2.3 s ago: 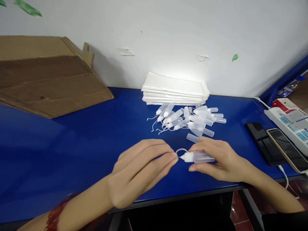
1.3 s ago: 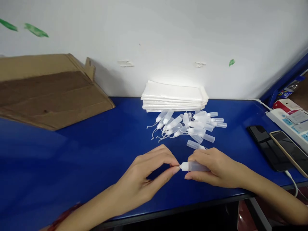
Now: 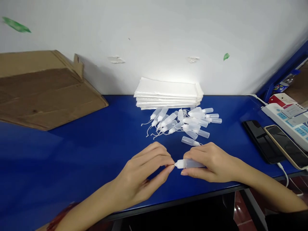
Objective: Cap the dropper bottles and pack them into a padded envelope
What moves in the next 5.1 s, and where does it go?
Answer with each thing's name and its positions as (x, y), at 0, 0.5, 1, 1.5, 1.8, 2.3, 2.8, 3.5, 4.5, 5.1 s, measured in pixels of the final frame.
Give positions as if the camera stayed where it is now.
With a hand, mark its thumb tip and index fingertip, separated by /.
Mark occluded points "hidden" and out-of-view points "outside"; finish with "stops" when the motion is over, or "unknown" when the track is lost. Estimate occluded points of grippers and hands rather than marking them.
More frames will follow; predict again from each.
translucent dropper bottle with tethered cap: (190, 164) (141, 113) (147, 118) (145, 120) stops
translucent dropper bottle with tethered cap: hidden hidden hidden hidden hidden (189, 145) (189, 159) (191, 163) (185, 165) (183, 161)
left hand: (171, 164)/(177, 168) (131, 119)/(128, 123) (145, 126)/(144, 123) (160, 140)/(161, 139) (160, 142)/(162, 139) (169, 153)/(172, 151) (168, 160)/(174, 161) (170, 163)/(175, 167) (172, 165)/(176, 169) (170, 163)/(176, 166)
right hand: (182, 175)/(187, 168) (191, 136)/(190, 129) (195, 130)/(190, 127) (191, 128)/(191, 127) (188, 131)/(187, 130) (186, 141)/(184, 146) (183, 163)/(183, 159) (184, 168)/(183, 165) (182, 174)/(182, 165) (185, 164)/(180, 159)

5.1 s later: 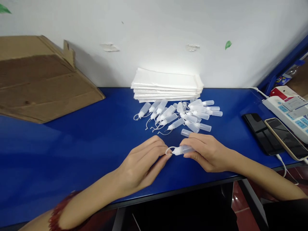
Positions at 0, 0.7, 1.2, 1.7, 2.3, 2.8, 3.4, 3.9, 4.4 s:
translucent dropper bottle with tethered cap: (183, 150) (154, 109) (147, 107) stops
translucent dropper bottle with tethered cap: (189, 133) (189, 133) (187, 134) (194, 132) (194, 137) (193, 146) (194, 146) (193, 150) (189, 155)
left hand: (170, 153)/(176, 157) (144, 119)/(142, 123) (144, 120)/(140, 123) (163, 137)/(166, 136) (165, 143)/(170, 141) (171, 152)/(174, 154) (171, 155)/(174, 161) (171, 157)/(175, 163) (171, 164)/(175, 164)
right hand: (185, 155)/(180, 150) (190, 133)/(186, 117) (188, 140)/(186, 133) (191, 134)/(186, 126) (191, 141)/(193, 137) (192, 153)/(192, 150) (192, 154)/(192, 152) (191, 157)/(191, 156) (189, 161)/(185, 164)

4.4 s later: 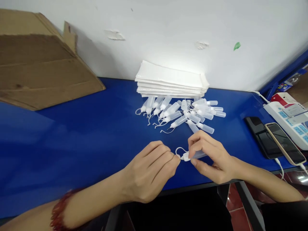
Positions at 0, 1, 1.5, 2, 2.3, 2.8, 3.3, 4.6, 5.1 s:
translucent dropper bottle with tethered cap: (145, 105) (145, 105) (145, 105) (145, 105) (145, 105) hidden hidden (162, 105) (163, 105)
translucent dropper bottle with tethered cap: (150, 104) (150, 104) (150, 104) (150, 104) (150, 104) hidden hidden (167, 110) (168, 110)
translucent dropper bottle with tethered cap: (195, 154) (187, 148) (179, 128) (152, 113) (138, 106) (145, 105) (152, 108) hidden hidden
bunch of translucent dropper bottles: (188, 113) (188, 113) (188, 113) (188, 113) (188, 113) (193, 110) (198, 111) (213, 112) (213, 111)
left hand: (175, 162)/(178, 162) (176, 152)/(176, 151) (161, 130)/(158, 134) (143, 114)/(135, 122) (142, 104)/(139, 101) (148, 106)/(152, 99) (158, 111)/(159, 105) (161, 112)/(164, 106) (167, 119)/(172, 114)
right hand: (194, 160)/(191, 162) (187, 147)/(190, 150) (187, 140)/(187, 125) (188, 131)/(178, 125) (189, 131)/(182, 124) (152, 112)/(153, 108) (161, 119)/(165, 110) (197, 125)/(194, 122) (203, 139)/(198, 140)

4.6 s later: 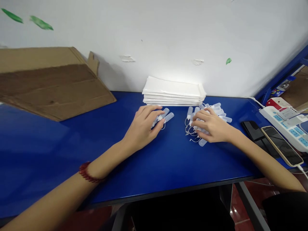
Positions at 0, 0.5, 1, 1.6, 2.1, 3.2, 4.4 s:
translucent dropper bottle with tethered cap: hidden hidden (201, 130) (215, 114) (212, 112) (199, 137) (199, 144)
translucent dropper bottle with tethered cap: hidden hidden (188, 151) (188, 159) hidden hidden hidden
left hand: (163, 119)/(165, 114) (168, 126)/(172, 121) (170, 135)/(181, 130) (187, 159)/(185, 158) (200, 120)/(199, 112) (180, 140)/(180, 145) (181, 144)/(182, 147)
right hand: (195, 130)/(192, 128) (201, 142)/(196, 144) (206, 133)/(208, 129) (217, 114)/(222, 113) (215, 114)/(221, 113) (202, 140)/(204, 138) (199, 148)/(192, 144)

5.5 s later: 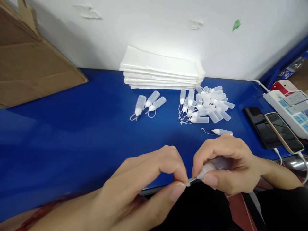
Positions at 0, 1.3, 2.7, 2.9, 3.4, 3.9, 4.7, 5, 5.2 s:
translucent dropper bottle with tethered cap: (214, 167) (202, 139) (197, 136) (196, 136) (197, 133) (195, 141) (157, 95) (158, 98) (160, 98)
left hand: (176, 176)/(184, 191) (182, 145)/(185, 151) (177, 137)/(181, 140) (177, 137)/(181, 141) (178, 131)/(180, 137) (181, 140)/(183, 148) (149, 101)/(146, 104) (151, 103)/(151, 103) (152, 104)/(154, 105)
right hand: (201, 186)/(197, 185) (188, 147)/(190, 145) (192, 140)/(191, 136) (191, 141)/(190, 138) (192, 138)/(192, 135) (189, 145)/(188, 142) (205, 109)/(202, 108) (210, 109)/(200, 109) (213, 109)/(199, 109)

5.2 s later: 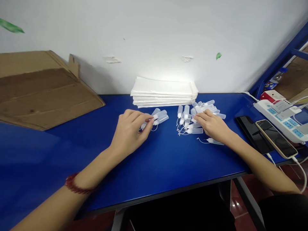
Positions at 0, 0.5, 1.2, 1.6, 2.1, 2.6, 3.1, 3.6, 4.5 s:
translucent dropper bottle with tethered cap: hidden (202, 110) (192, 141) (192, 137) (189, 139) (189, 138) (189, 140) (189, 140) (191, 143)
left hand: (153, 121)/(155, 121) (162, 130)/(166, 130) (171, 144)/(176, 143) (173, 145)/(178, 147) (173, 143)/(174, 156) (172, 143)/(177, 153) (174, 142)/(175, 155) (173, 143)/(177, 156) (174, 147)/(178, 159)
right hand: (205, 120)/(194, 121) (202, 120)/(194, 115) (191, 143)/(186, 142) (189, 139)/(185, 138) (189, 142)/(182, 139) (188, 140)/(182, 138) (189, 141)/(182, 141) (189, 142)/(182, 140) (189, 144)/(184, 146)

